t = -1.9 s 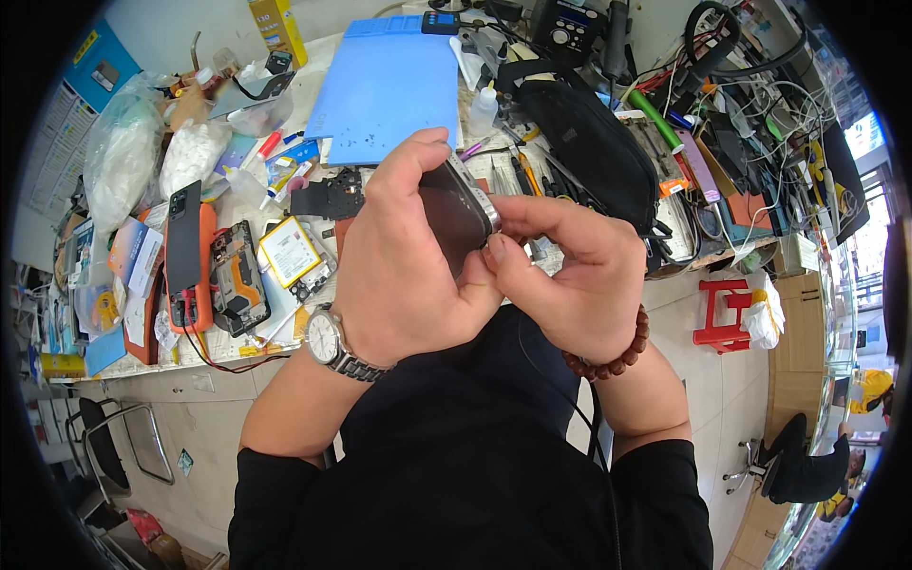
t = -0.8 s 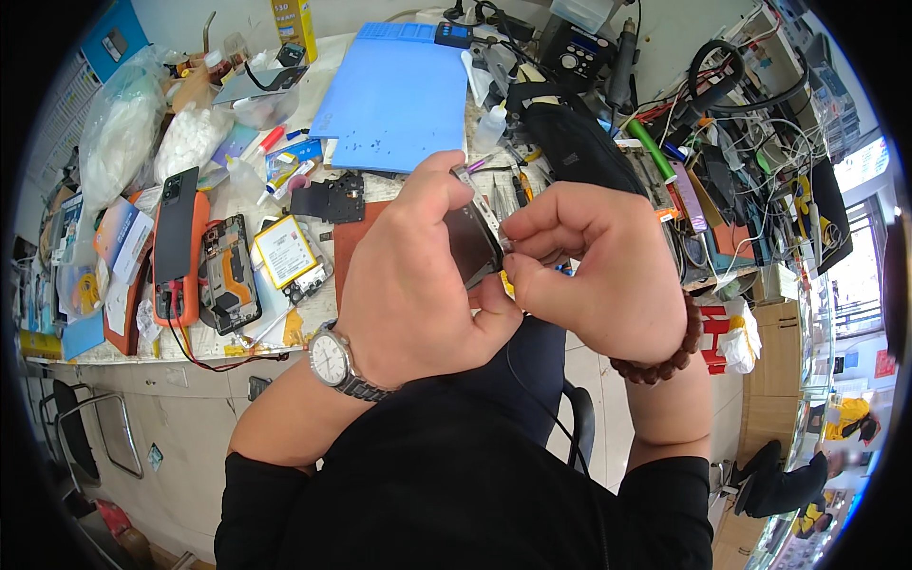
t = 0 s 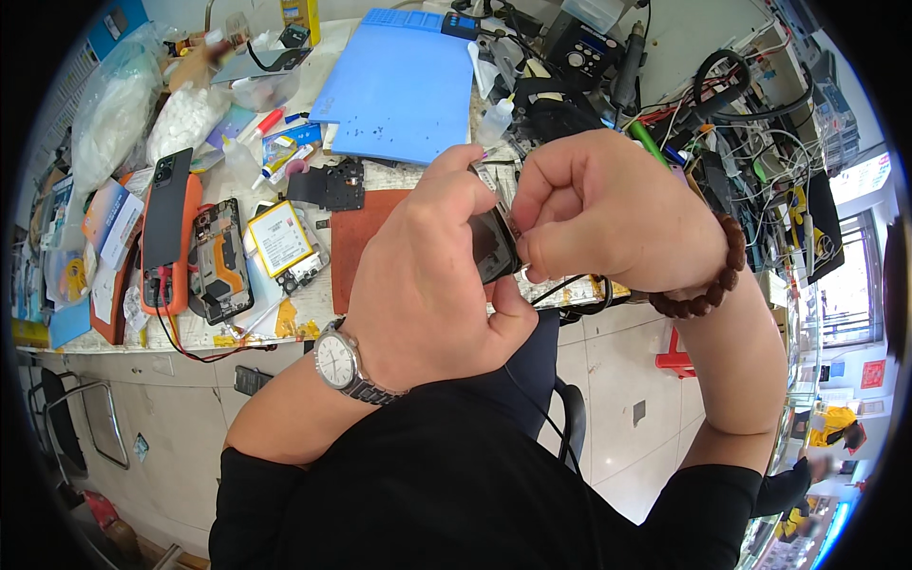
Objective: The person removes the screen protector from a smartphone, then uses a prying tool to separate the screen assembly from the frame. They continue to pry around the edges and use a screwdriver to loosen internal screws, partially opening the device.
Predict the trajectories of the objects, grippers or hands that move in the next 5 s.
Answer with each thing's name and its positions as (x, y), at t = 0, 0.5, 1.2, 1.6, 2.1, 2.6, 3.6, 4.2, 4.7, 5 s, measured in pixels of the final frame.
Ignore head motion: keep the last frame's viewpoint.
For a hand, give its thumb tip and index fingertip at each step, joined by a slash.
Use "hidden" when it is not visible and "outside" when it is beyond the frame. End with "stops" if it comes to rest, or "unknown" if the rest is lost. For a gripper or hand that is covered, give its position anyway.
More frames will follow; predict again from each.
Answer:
black smartphone: (489, 245) (486, 246) (480, 246) (476, 245) (469, 246) (467, 248) (466, 244) (467, 242) (476, 245) (468, 237)
thin metal prying blade: (517, 239) (512, 229) (502, 213) hidden hidden hidden hidden (496, 215) (493, 192) (490, 193)
left hand: (491, 274)/(475, 185) (498, 284)/(474, 194) (494, 286)/(470, 223) (491, 285)/(466, 222) (476, 279)/(449, 214) (486, 285)/(452, 227) (491, 287)/(455, 237) (495, 290)/(455, 243) (499, 291)/(466, 238) (494, 288)/(454, 231)
right hand: (534, 261)/(534, 238) (526, 243)/(531, 232) (509, 212)/(518, 213) (497, 197)/(513, 213) (492, 184)/(511, 209) (481, 180)/(506, 205) (480, 169)/(503, 202) (501, 203)/(511, 220) (502, 192)/(521, 222) (492, 189)/(514, 220)

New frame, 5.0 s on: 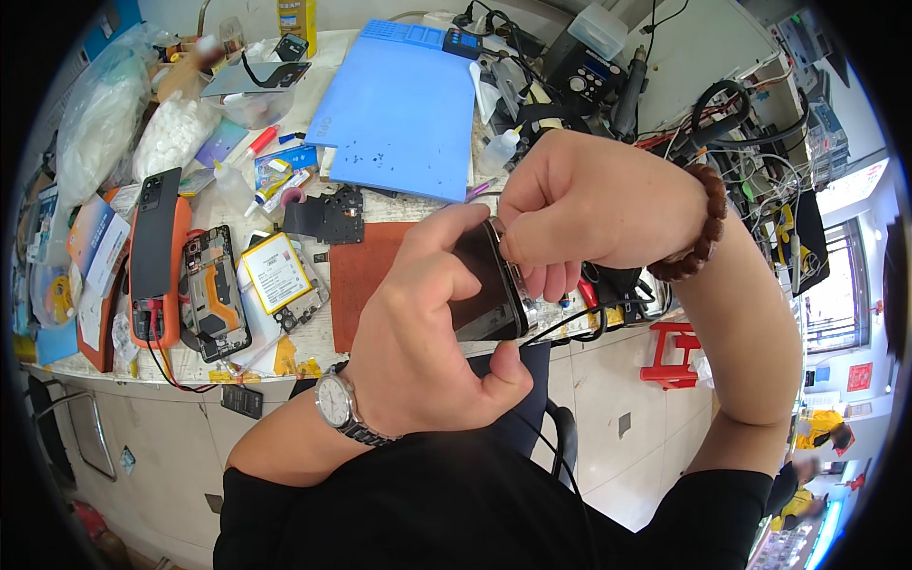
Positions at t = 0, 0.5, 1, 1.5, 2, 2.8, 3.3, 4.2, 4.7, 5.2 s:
black smartphone: (484, 292) (487, 292) (485, 293) (464, 287) (469, 277) (470, 262) (463, 240) (461, 277) (498, 363) (467, 309)
thin metal prying blade: (502, 239) hidden hidden hidden hidden (478, 296) (478, 296) hidden hidden hidden
left hand: (508, 341)/(472, 288) (510, 342)/(471, 287) (509, 346)/(467, 288) (492, 340)/(452, 252) (448, 328)/(454, 203) (487, 293)/(419, 125) (448, 284)/(433, 160) (442, 337)/(452, 234) (458, 334)/(505, 321) (469, 373)/(451, 264)
right hand: (512, 246)/(530, 276) (509, 242)/(539, 277) (504, 228)/(536, 269) (524, 289)/(492, 206) (482, 342)/(470, 196) (475, 315)/(482, 158) (484, 260)/(479, 148) (504, 343)/(494, 210) (524, 342)/(476, 304) (453, 393)/(475, 285)

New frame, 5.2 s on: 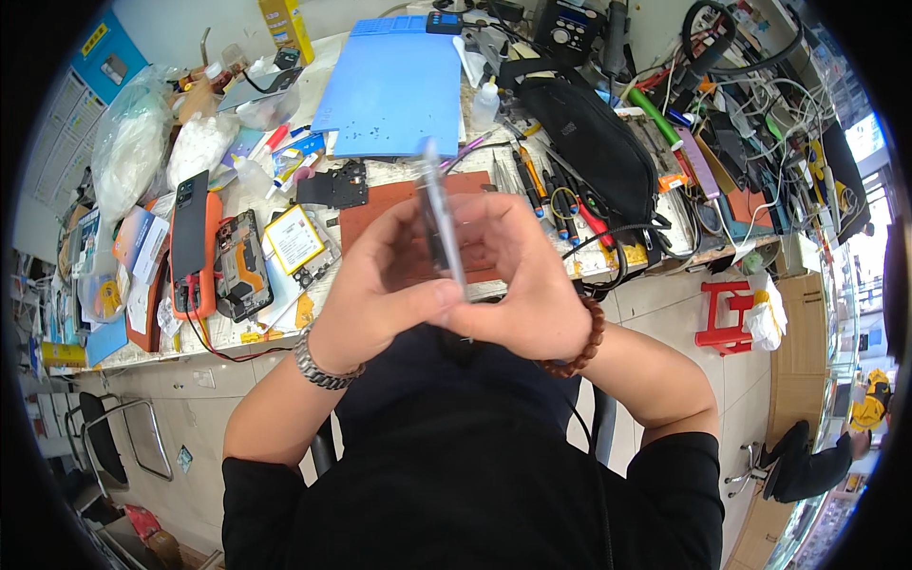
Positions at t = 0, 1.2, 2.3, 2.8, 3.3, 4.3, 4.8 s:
black smartphone: (443, 235) (414, 230) (424, 240) (421, 241) (418, 239) (418, 242) (419, 234)
thin metal prying blade: hidden (487, 190) (483, 206) (479, 205) (475, 204) (486, 211) (501, 200)
left hand: (446, 293)/(434, 202) (391, 276)/(382, 211) (397, 275)/(409, 205) (395, 273)/(405, 207) (401, 276)/(405, 211) (398, 275)/(403, 212) (388, 266)/(406, 190)
right hand: (431, 313)/(451, 214) (489, 205)/(486, 176) (490, 210)/(502, 197) (485, 213)/(499, 203) (480, 209)/(494, 201) (487, 213)/(516, 203) (504, 209)/(516, 203)

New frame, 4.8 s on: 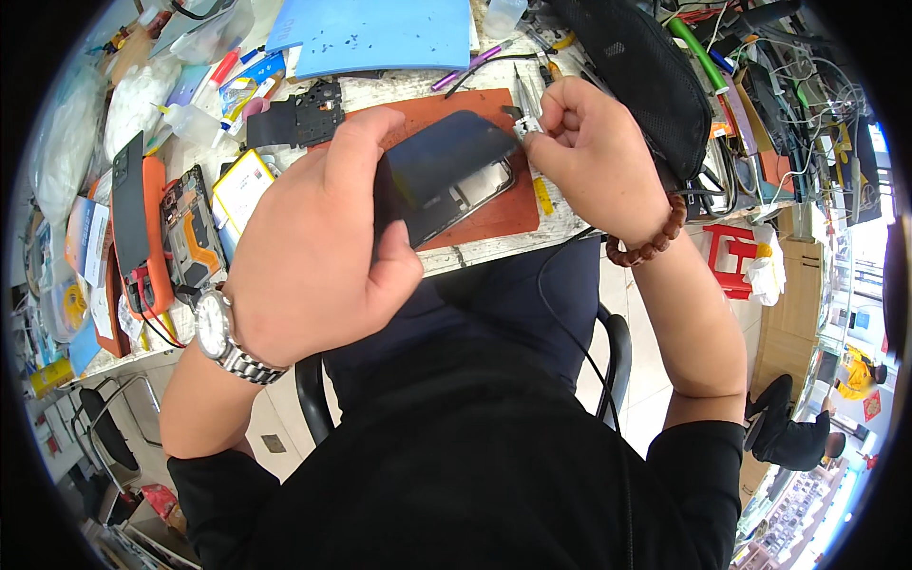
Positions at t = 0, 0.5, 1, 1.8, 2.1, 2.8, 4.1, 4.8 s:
black smartphone: (423, 182) (405, 186) (395, 186) (393, 184) (394, 176) (393, 184) (396, 180) (399, 173)
thin metal prying blade: (527, 128) (543, 142) hidden hidden hidden hidden hidden hidden
left hand: (379, 228)/(401, 118) (334, 152)/(367, 122) (342, 169)/(345, 121) (327, 164)/(317, 133) (318, 166)/(307, 136) (324, 172)/(314, 143) (323, 164)/(307, 125) (306, 150)/(289, 115)
right hand: (534, 141)/(550, 135) (549, 156)/(553, 137) (548, 188)/(551, 156) (548, 367)/(541, 365) (568, 370)/(568, 370) (464, 259)/(448, 234) (551, 282)/(566, 270) (586, 178)/(560, 150)

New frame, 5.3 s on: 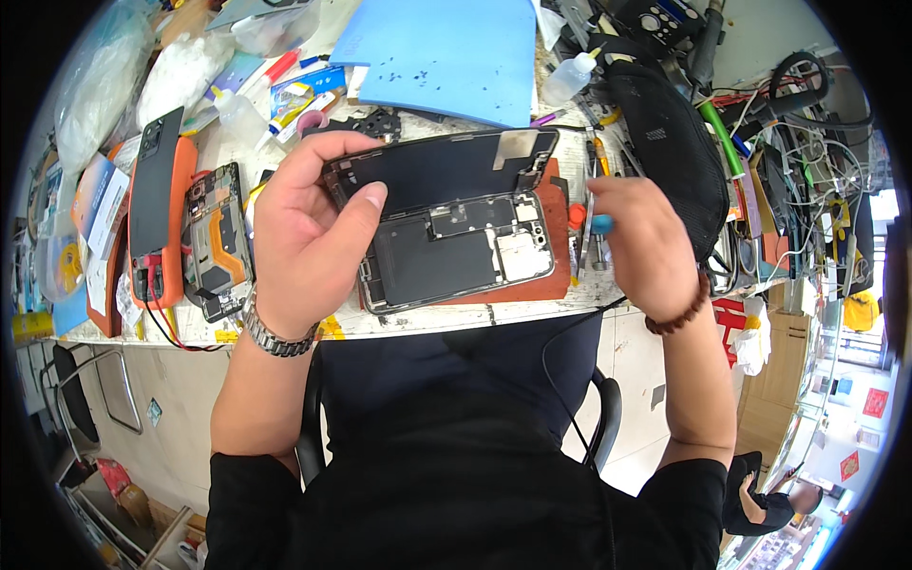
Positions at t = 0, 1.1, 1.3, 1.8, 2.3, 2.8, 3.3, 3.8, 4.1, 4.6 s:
silver screwdriver with blue cap: (598, 224) hidden hidden hidden hidden hidden hidden hidden (614, 300) (580, 246)
left hand: (376, 196)/(378, 146) (341, 189)/(376, 133) (330, 181)/(370, 131) (335, 184)/(377, 131) (335, 186)/(373, 132) (358, 197)/(379, 133) stops
right hand: (609, 223)/(595, 201) (437, 370)/(389, 311) (427, 374)/(381, 316) (433, 359)/(389, 302) (420, 350)/(387, 293) (420, 341)/(398, 294) (452, 336)/(438, 281) (510, 329)/(485, 269) (616, 290)/(602, 256) (589, 251)/(626, 202)

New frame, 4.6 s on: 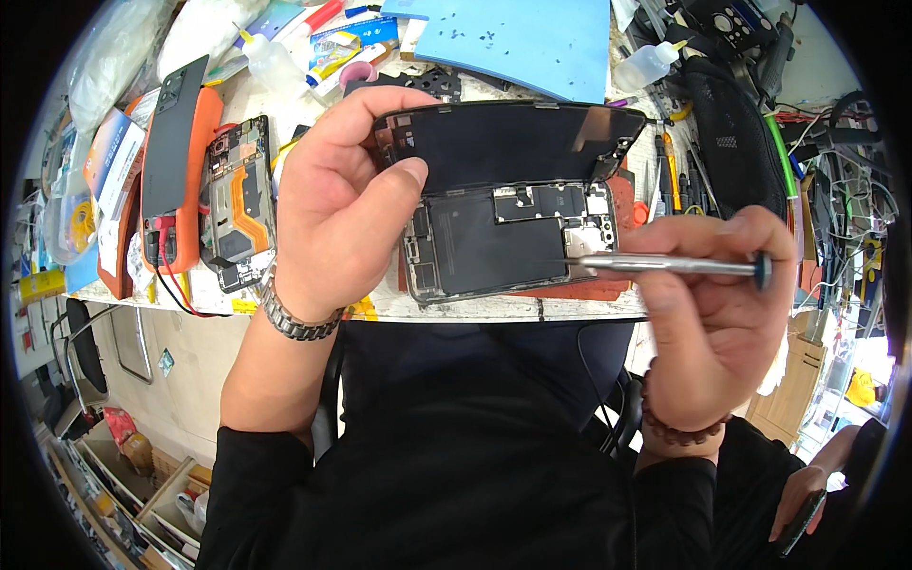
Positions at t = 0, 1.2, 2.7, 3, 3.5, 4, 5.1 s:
silver screwdriver with blue cap: (667, 264) (608, 245) (580, 180) (583, 176) (583, 175) (585, 207) (650, 114)
left hand: (417, 165)/(437, 99) (426, 159)/(443, 96) (428, 155)/(452, 109) (419, 154)/(447, 102) (419, 165)/(442, 102) (420, 166)/(440, 100) (420, 187)/(430, 149)
right hand: (666, 266)/(712, 219) (582, 240)/(650, 219) (542, 186)/(555, 164) (547, 182)/(551, 161) (565, 162)/(532, 150) (578, 199)/(552, 180) (662, 136)/(657, 114)

